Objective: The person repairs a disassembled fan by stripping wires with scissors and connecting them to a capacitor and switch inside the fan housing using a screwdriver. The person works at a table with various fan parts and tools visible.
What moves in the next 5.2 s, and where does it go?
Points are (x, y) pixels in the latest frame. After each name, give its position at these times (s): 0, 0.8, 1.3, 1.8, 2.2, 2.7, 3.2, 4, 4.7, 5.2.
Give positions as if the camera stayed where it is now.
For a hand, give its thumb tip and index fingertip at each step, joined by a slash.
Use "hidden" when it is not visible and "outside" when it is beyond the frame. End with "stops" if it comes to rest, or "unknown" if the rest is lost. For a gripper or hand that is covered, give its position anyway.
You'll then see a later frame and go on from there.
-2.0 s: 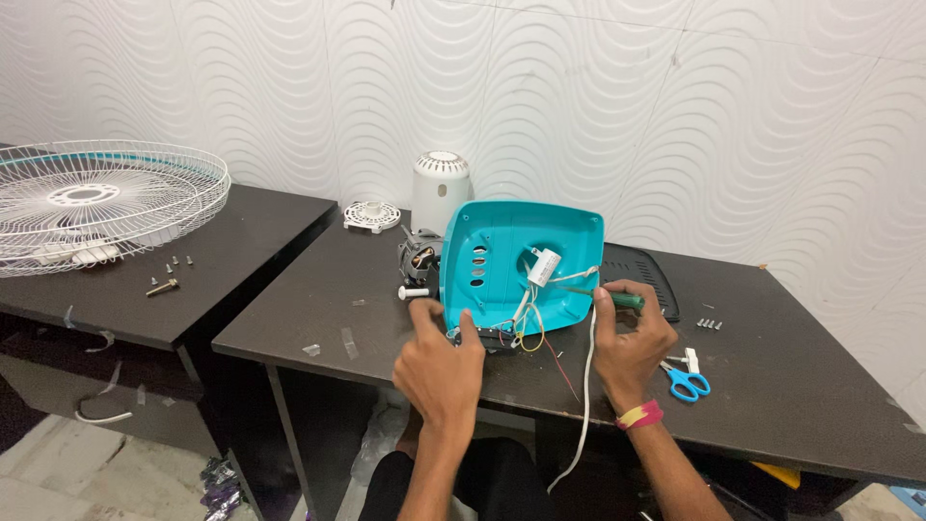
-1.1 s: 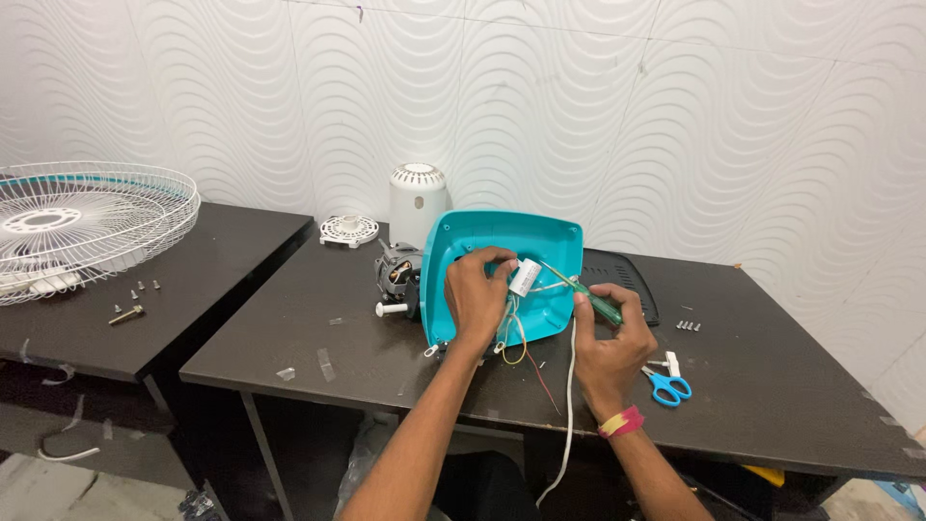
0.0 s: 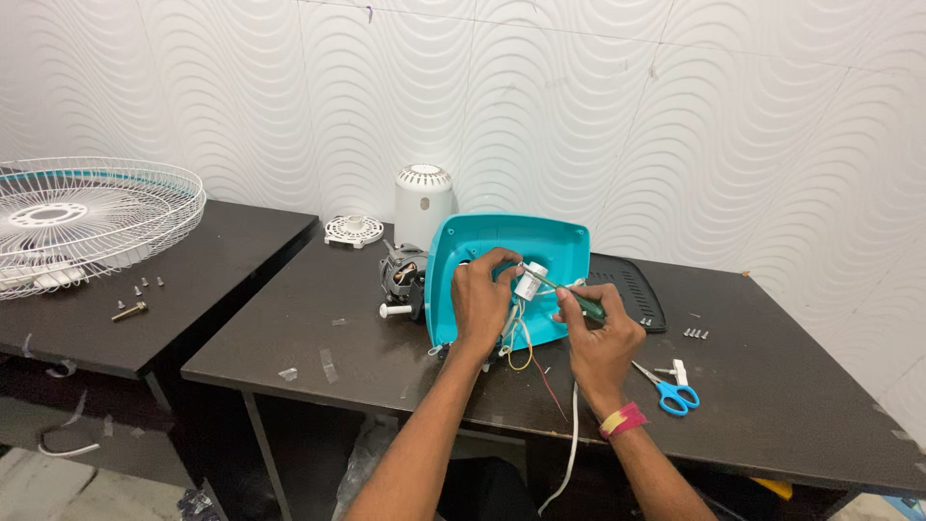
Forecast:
green-handled screwdriver: (579, 300) (572, 295) (564, 290) (582, 300) (568, 289) (558, 288) (554, 279) stops
right hand: (563, 291)/(571, 294) (557, 290)/(567, 291) (553, 289)/(562, 286) (567, 300)/(580, 295) (566, 292)/(566, 281) (557, 285)/(557, 283) (552, 278)/(555, 279) (552, 291)/(553, 270) (539, 284)/(556, 266) (544, 280)/(550, 266)

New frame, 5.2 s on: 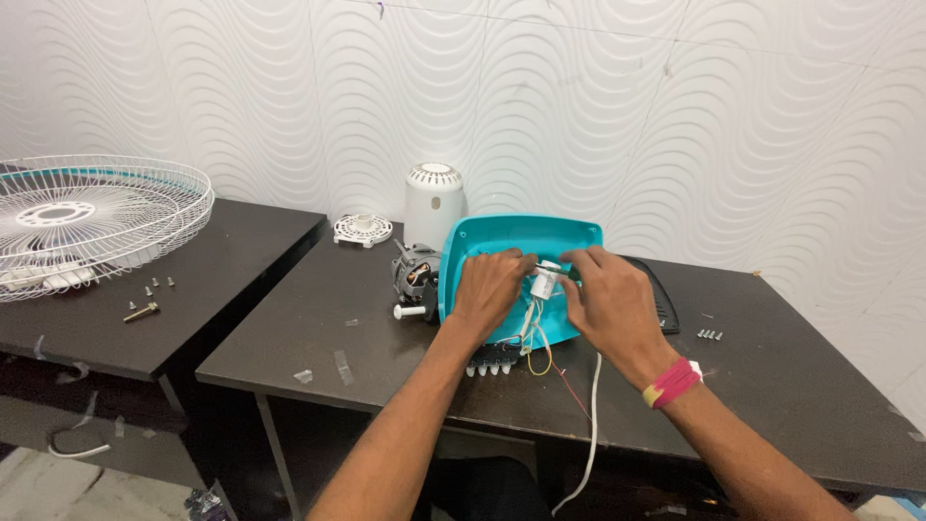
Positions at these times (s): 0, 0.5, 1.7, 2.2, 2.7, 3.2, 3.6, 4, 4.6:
green-handled screwdriver: (566, 275) (557, 270) (566, 274) (564, 284) (549, 271) (552, 281) (617, 291) (629, 308) (621, 312)
white cylindrical capacitor: (544, 281) (543, 281) (542, 278) (543, 277) (536, 282) (547, 296) (555, 306) stops
left hand: (519, 268)/(526, 267) (519, 267)/(527, 265) (521, 265)/(527, 265) (522, 266)/(527, 264) (522, 268)/(533, 253) (522, 274)/(532, 250) (527, 277)/(530, 253) (520, 315)/(526, 304) (548, 396)/(539, 394)
right hand: (560, 279)/(565, 265) (565, 279)/(556, 268) (576, 283)/(566, 275) (570, 283)/(571, 279) (538, 265)/(545, 258) (543, 280)/(553, 258) (603, 282)/(609, 278) (610, 287)/(603, 293) (602, 297)/(599, 301)

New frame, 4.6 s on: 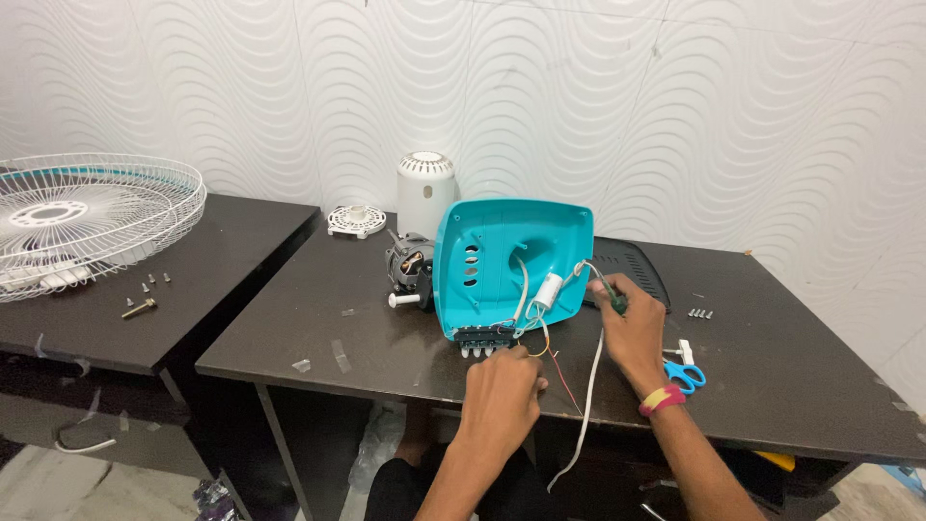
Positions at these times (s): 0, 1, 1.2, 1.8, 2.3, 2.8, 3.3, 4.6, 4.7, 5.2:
green-handled screwdriver: (613, 295) (673, 331) (685, 305) (679, 305) (729, 312) (713, 358) (744, 372) stops
black switch block with white buttons: (483, 339) (483, 339) (483, 339) (483, 339) (483, 339) (483, 339) (504, 345) (523, 353) stops
bunch of thin coloured wires: (535, 329) (535, 329) (535, 329) (535, 329) (535, 329) (535, 329) (535, 329) (555, 343) (560, 344) (570, 347)
left hand: (544, 380)/(535, 379) (559, 342)/(561, 337) (528, 338)/(526, 330) (514, 334)/(513, 327) (491, 323)/(492, 314) (476, 343)/(468, 321) (508, 351)/(492, 325) (514, 365)/(515, 332) (526, 371)/(520, 327) (563, 339)/(561, 331)
right hand: (596, 282)/(593, 286) (653, 328)/(651, 318) (680, 313)/(676, 308) (665, 313)/(671, 314) (711, 311)/(727, 315) (712, 342)/(721, 337) (542, 338)/(539, 317) (577, 329)/(577, 325) stops

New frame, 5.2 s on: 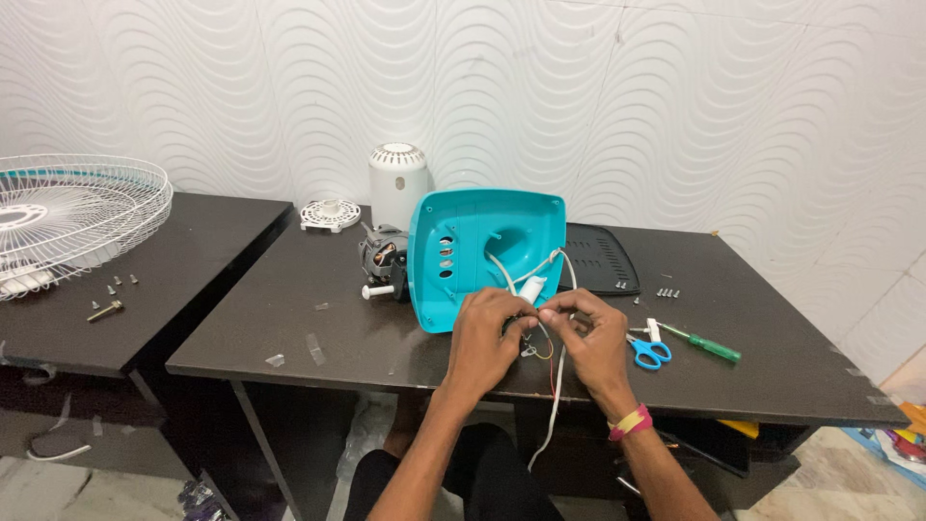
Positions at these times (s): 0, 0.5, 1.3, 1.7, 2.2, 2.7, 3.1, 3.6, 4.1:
blue-handled scissors: (645, 350) (645, 350) (647, 348) (645, 305) (533, 329) (519, 331) stops
bunch of thin coloured wires: (540, 329) (528, 333) (513, 328) stops
left hand: (533, 321)/(530, 314) (514, 307)/(514, 303) (502, 291)/(504, 285) (503, 290)/(500, 285) (497, 286)/(497, 288) (501, 288)/(501, 287) (504, 287)/(503, 286) stops
right hand: (547, 313)/(545, 312) (627, 326)/(627, 320) (651, 352)/(648, 331) (642, 309)/(622, 298) (534, 338)/(535, 310) (536, 338)/(530, 307) (537, 340)/(531, 310) (542, 337)/(537, 312) (546, 335)/(540, 309)

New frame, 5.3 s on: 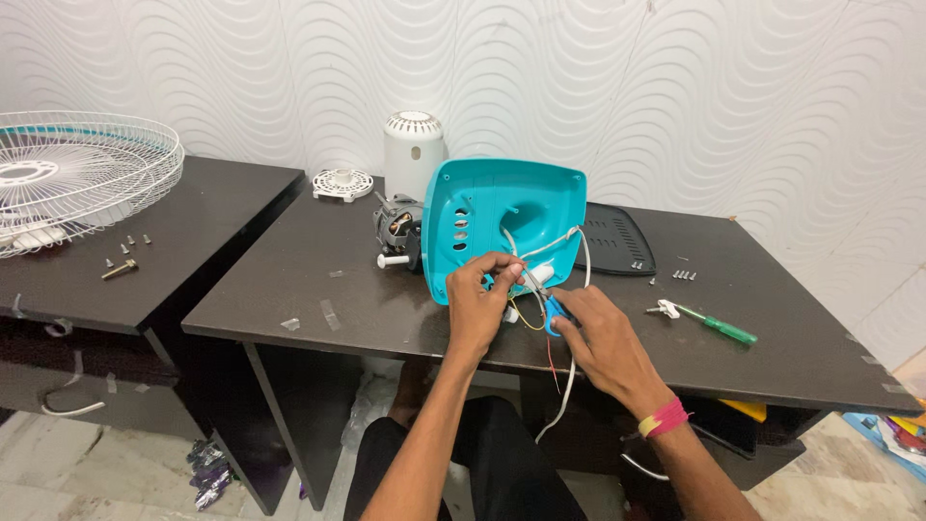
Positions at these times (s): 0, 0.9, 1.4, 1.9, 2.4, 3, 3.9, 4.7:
left hand: (520, 265)/(522, 264) (524, 270)/(522, 261) (523, 272)/(522, 262) (522, 270)/(520, 263) (520, 268)/(520, 261) (521, 270)/(522, 260) (528, 273)/(527, 264) (538, 279)/(531, 268)

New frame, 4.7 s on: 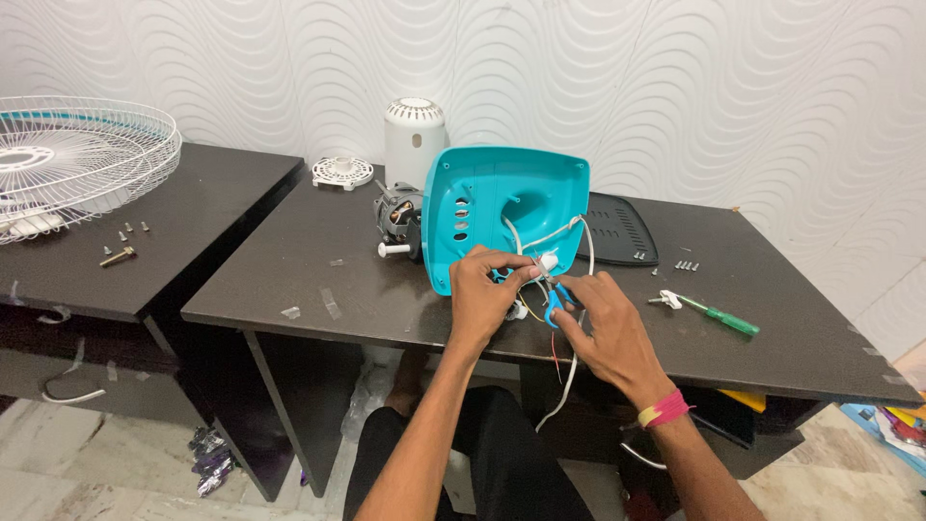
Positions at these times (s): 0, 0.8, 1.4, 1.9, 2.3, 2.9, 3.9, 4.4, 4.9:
left hand: (541, 270)/(533, 259) (527, 263)/(521, 255) stops
right hand: (556, 313)/(561, 282) (555, 319)/(557, 288) (555, 314)/(557, 287) (556, 312)/(555, 286) (558, 313)/(557, 285) (556, 314)/(557, 285) (564, 307)/(561, 282) (567, 306)/(565, 279) (567, 305)/(547, 298)

